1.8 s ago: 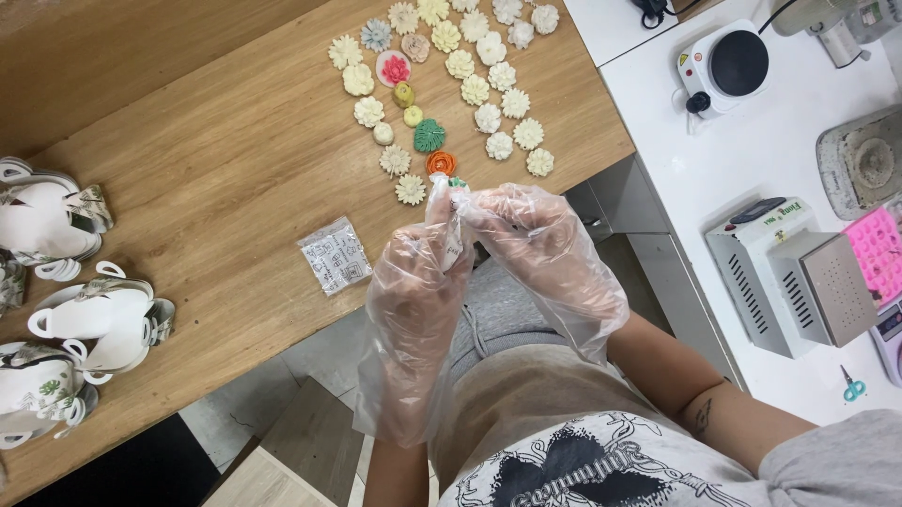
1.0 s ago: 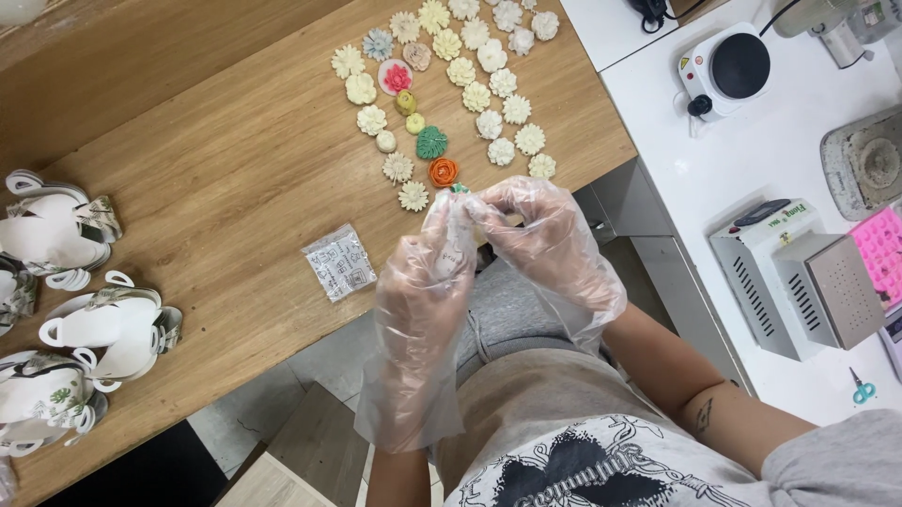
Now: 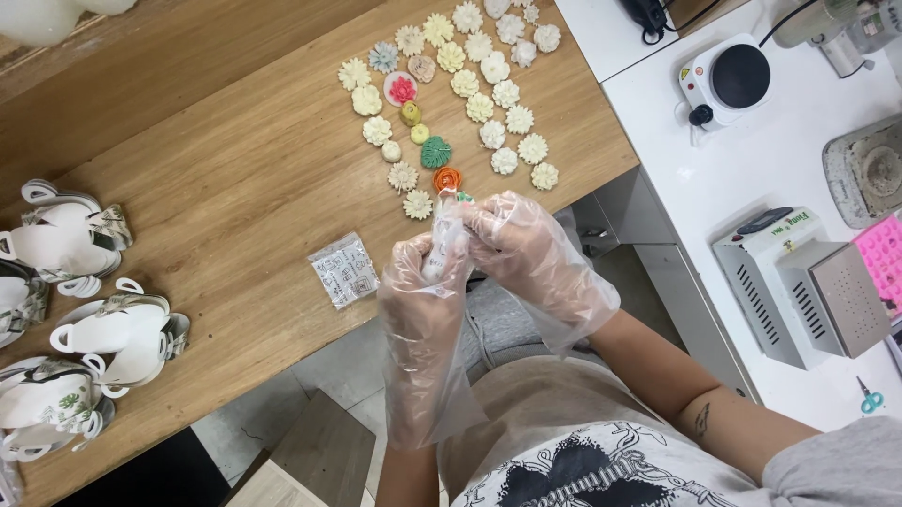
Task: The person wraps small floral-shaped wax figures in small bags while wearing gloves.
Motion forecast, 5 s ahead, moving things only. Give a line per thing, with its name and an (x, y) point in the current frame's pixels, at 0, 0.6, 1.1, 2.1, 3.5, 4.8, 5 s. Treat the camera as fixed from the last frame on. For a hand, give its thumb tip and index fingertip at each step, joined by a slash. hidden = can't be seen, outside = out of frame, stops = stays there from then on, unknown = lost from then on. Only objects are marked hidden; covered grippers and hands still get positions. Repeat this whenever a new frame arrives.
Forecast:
small printed plastic bag: (447, 242) (447, 275) (448, 202) (436, 206) (427, 212) (419, 212) (416, 210)
small round white wax flower: hidden hidden (423, 208) (398, 220) (394, 225) (408, 227) (413, 226)
left hand: (458, 245)/(438, 240) (434, 257)/(438, 248) (373, 197)/(442, 166) (357, 200)/(347, 158) (411, 224)/(346, 173) (374, 213)/(353, 176) (390, 218)/(361, 177)
right hand: (462, 244)/(455, 214) (493, 212)/(481, 199) (468, 240)/(452, 234) (485, 240)/(477, 229) (451, 237)/(459, 220) (455, 233)/(440, 210) (458, 233)/(433, 213)

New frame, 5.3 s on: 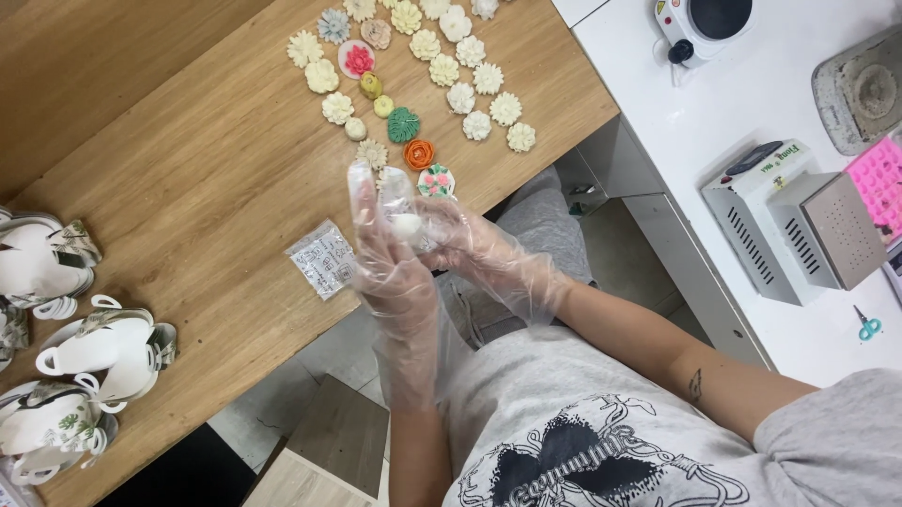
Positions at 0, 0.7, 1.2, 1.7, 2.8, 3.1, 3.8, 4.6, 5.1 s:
small printed plastic bag: (399, 208) (378, 270) (325, 288) (351, 272) (443, 216) (470, 219) (484, 211) (460, 223) (452, 270)
small round white wax flower: (404, 224) (408, 274) (495, 166) (502, 149) (506, 157) stops
left hand: (394, 222)/(364, 184) (359, 285)/(337, 264) (285, 311)/(265, 294) (315, 297)/(289, 274) (427, 235)/(393, 200) (443, 231)/(405, 192) (474, 232)/(431, 169) (434, 231)/(424, 217) (431, 270)/(425, 266)
right hand: (434, 230)/(410, 204) (418, 295)/(399, 259) (491, 177)/(493, 152) (498, 163)/(508, 141) (456, 202)/(439, 186) (486, 183)/(474, 178) (493, 178)/(495, 176) (471, 214)/(488, 137) (477, 237)/(477, 225)

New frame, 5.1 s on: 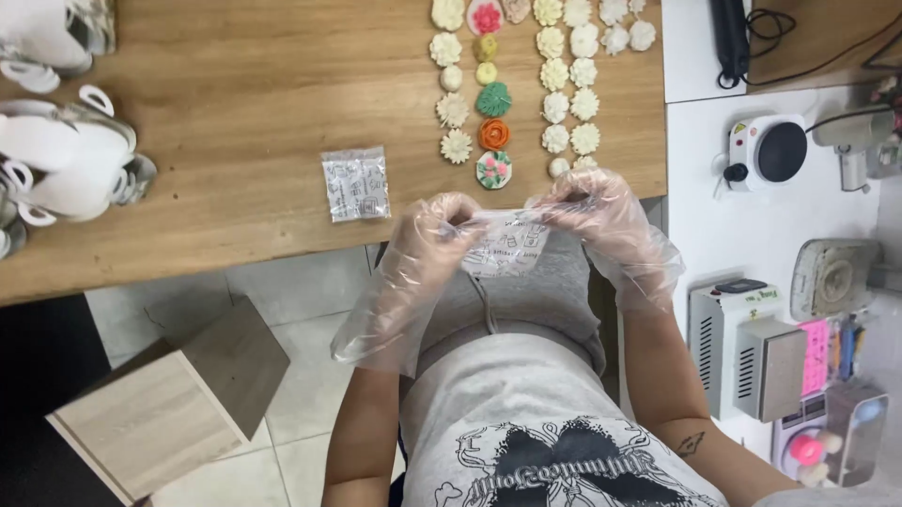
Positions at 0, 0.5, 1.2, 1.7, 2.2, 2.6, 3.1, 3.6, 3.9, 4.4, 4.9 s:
small printed plastic bag: (505, 242) (371, 208) (373, 208) (380, 151) (396, 147) (402, 144) (408, 163) (376, 125) (118, 75) (44, 28) outside
small printed plastic bag: (355, 184) (355, 184) (369, 201) (354, 150) (381, 136) (390, 134) (400, 156) (365, 112) (203, 78) (177, 54) outside
left hand: (490, 232)/(484, 226) (330, 203)/(310, 203) (353, 204)/(331, 173) (362, 162)/(334, 130) (375, 146)/(319, 61) (390, 140)/(346, 42) (394, 154)/(378, 107) (320, 138)/(270, 60) (95, 169)/outside outside outside
right hand: (538, 223)/(543, 212) (377, 190)/(399, 189) (382, 201)/(388, 169) (391, 192)/(388, 163) (459, 140)/(435, 141) (453, 134)/(430, 88) (416, 152)/(435, 35) (440, 97)/(432, 74) outside outside outside

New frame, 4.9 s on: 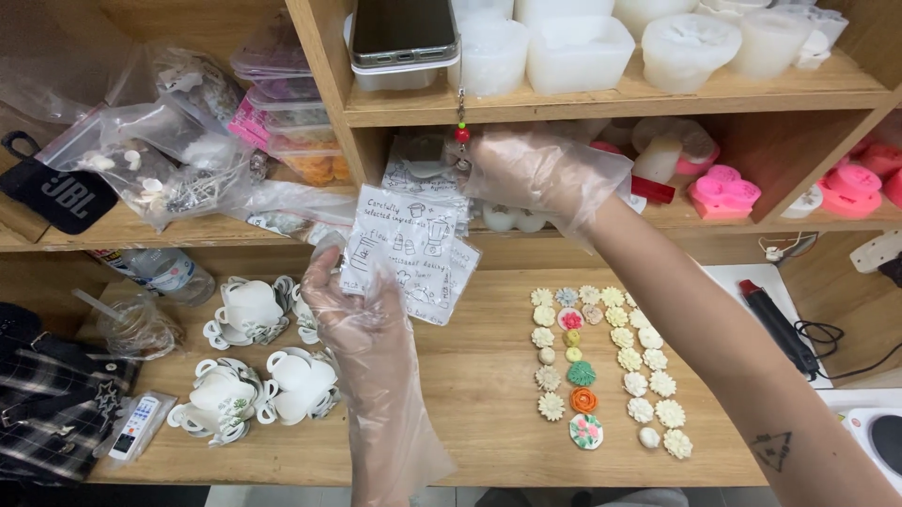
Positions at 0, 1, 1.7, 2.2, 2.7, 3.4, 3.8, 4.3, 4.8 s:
small printed plastic bag: (404, 249) (427, 163) (440, 161) (441, 176) (439, 179) (445, 189) (445, 189) (445, 189) hidden
small printed plastic bag: (440, 275) (438, 172) (445, 173) (446, 187) (444, 190) hidden hidden hidden hidden
flat translucent grey plate: (458, 155) (526, 178) (508, 169) (526, 180) (494, 165) (441, 163) (441, 163) (441, 163) hidden
left hand: (387, 272)/(338, 251) (416, 161)/(375, 146) (482, 209)/(437, 156) (471, 237)/(442, 190) (484, 245)/(455, 201) (467, 328)/(421, 284) unknown
right hand: (459, 180)/(462, 179) (520, 196)/(528, 148) (487, 177)/(484, 128) (545, 206)/(539, 180) (511, 172)/(511, 151) (656, 331)/(658, 323) (682, 499)/outside (698, 427)/(692, 442) (660, 427)/(664, 434)

